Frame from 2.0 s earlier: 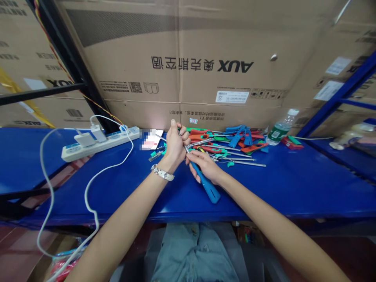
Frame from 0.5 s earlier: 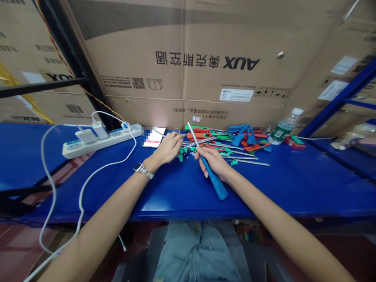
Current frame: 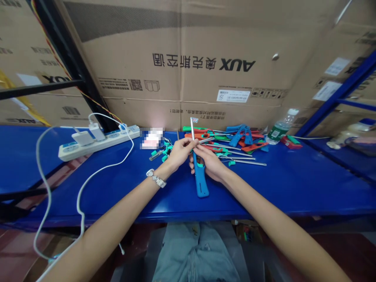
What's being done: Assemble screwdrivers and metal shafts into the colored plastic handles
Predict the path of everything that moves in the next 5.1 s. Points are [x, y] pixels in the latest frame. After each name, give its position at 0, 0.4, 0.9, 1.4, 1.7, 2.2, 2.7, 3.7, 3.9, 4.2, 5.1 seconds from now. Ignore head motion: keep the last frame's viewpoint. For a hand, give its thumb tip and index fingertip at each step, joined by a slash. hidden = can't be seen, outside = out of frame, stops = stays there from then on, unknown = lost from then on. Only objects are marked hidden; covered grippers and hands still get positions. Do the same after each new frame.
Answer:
blue plastic handle shell: [200, 175] [202, 154] [201, 156] [197, 150] [196, 153] [198, 158] [195, 155] [211, 142] [213, 142] [214, 144] [195, 126]
blue plastic handle half: hidden hidden hidden hidden hidden hidden hidden [196, 131] [198, 131] [195, 125] [187, 120]
silver metal shaft: [192, 130] [183, 121] [180, 119] [177, 124] [181, 125] [180, 128] [168, 139] hidden hidden hidden hidden
left hand: [200, 139]/[198, 144] [197, 143]/[199, 140] [198, 144]/[199, 139] [197, 146]/[196, 142] [197, 145]/[198, 143] [198, 144]/[196, 144] [191, 142]/[190, 141] [195, 139]/[199, 134] [196, 140]/[201, 134] [194, 134]/[203, 121] [193, 122]/[196, 114]
right hand: [193, 146]/[188, 147] [197, 142]/[197, 149] [196, 146]/[196, 150] [191, 151]/[189, 150] [193, 148]/[191, 152] [195, 143]/[192, 152] [193, 140]/[190, 146] [211, 128]/[204, 135] [213, 130]/[207, 135] [213, 130]/[208, 137] [190, 128]/[192, 134]

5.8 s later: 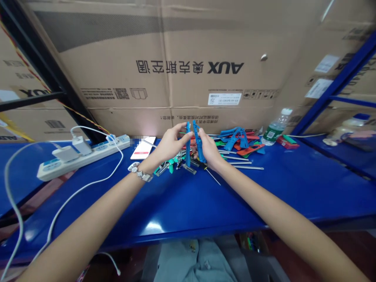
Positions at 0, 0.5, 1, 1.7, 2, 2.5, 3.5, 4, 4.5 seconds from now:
blue plastic handle shell: [199, 143] [228, 146] [241, 132] [237, 137] hidden hidden hidden hidden hidden
blue plastic handle half: [188, 144] [220, 140] [228, 132] [228, 133] hidden hidden hidden hidden hidden
orange handle with metal shaft: hidden [190, 143] [190, 143] [190, 143] [191, 142] [192, 141] [183, 152] [196, 184] [204, 177]
black and yellow screwdriver: [206, 168] [206, 168] [206, 168] [206, 168] [206, 168] [206, 168] [206, 168] [203, 164] [197, 148]
left hand: [193, 133]/[193, 125] [228, 133]/[222, 128] [223, 130]/[225, 128] [224, 129]/[228, 130] [200, 134]/[201, 135] [182, 145]/[184, 142] [168, 157]/[171, 149] [176, 189]/[179, 185] [186, 182]/[186, 170]
right hand: [198, 127]/[189, 133] [222, 143]/[219, 136] [244, 129]/[250, 122] [242, 132]/[246, 125] [219, 141]/[215, 139] [204, 142]/[200, 140] [201, 152]/[195, 147] [201, 166]/[203, 165] [192, 143]/[196, 145]

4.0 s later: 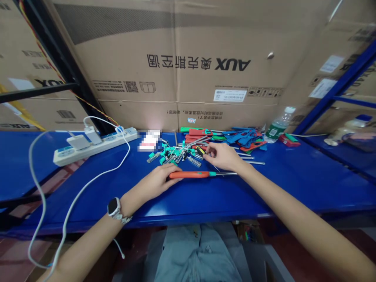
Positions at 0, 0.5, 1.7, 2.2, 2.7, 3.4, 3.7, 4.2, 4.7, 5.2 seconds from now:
orange handle with metal shaft: [200, 175] [207, 169] [208, 168] [208, 168] [208, 168] [208, 168] stops
black and yellow screwdriver: [207, 157] [201, 142] [193, 146] stops
left hand: [181, 178]/[184, 175] [190, 173]/[190, 163] [193, 170]/[190, 167] [193, 168]/[190, 166] [193, 169]/[191, 166] [193, 169]/[190, 166] [193, 168]/[189, 168] [182, 138]/[180, 138] [199, 133]/[198, 130] [194, 132]/[199, 130]
right hand: [205, 159]/[207, 158] [197, 137]/[201, 139] [185, 149]/[191, 148] [185, 149]/[190, 148] [185, 149]/[188, 148] [181, 149]/[193, 149] [183, 150]/[185, 149] stops

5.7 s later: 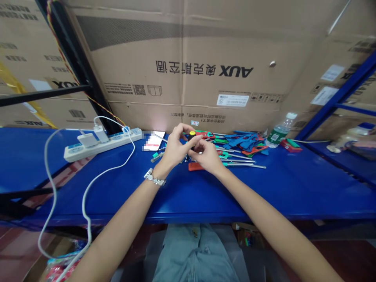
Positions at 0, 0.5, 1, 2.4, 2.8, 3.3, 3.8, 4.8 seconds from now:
left hand: [200, 135]/[196, 132] [201, 137]/[198, 133] [197, 134]/[195, 132] [199, 135]/[197, 131] [199, 138]/[189, 137] [198, 136]/[193, 137] [197, 137]/[197, 135] [195, 135]/[197, 132]
right hand: [183, 150]/[196, 152] [184, 147]/[193, 148] [183, 151]/[191, 149] [186, 150]/[188, 152] [184, 151]/[189, 147] [184, 153]/[186, 149] [186, 152]/[186, 150] [189, 150]/[189, 150]

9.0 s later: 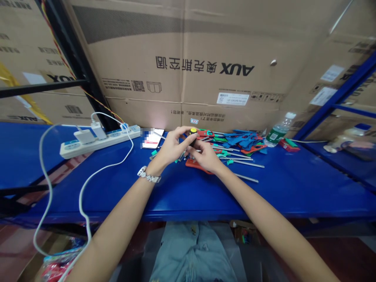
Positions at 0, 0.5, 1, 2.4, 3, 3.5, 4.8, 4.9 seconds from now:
black and yellow screwdriver: [192, 145] [190, 143] [210, 137] [196, 142] [194, 144] [194, 145] [210, 140] [210, 140]
left hand: [197, 135]/[196, 134] [195, 135]/[195, 130] [190, 152]/[185, 156] [192, 167]/[190, 162] [193, 168]/[192, 162] [193, 168]/[191, 162] [190, 159]/[188, 161] [189, 158]/[190, 160]
right hand: [184, 147]/[187, 150] [185, 145]/[187, 150] [206, 132]/[204, 138] [191, 143]/[192, 146] [189, 145]/[190, 147] [189, 146]/[188, 146] [206, 135]/[206, 139] [206, 135]/[206, 139]

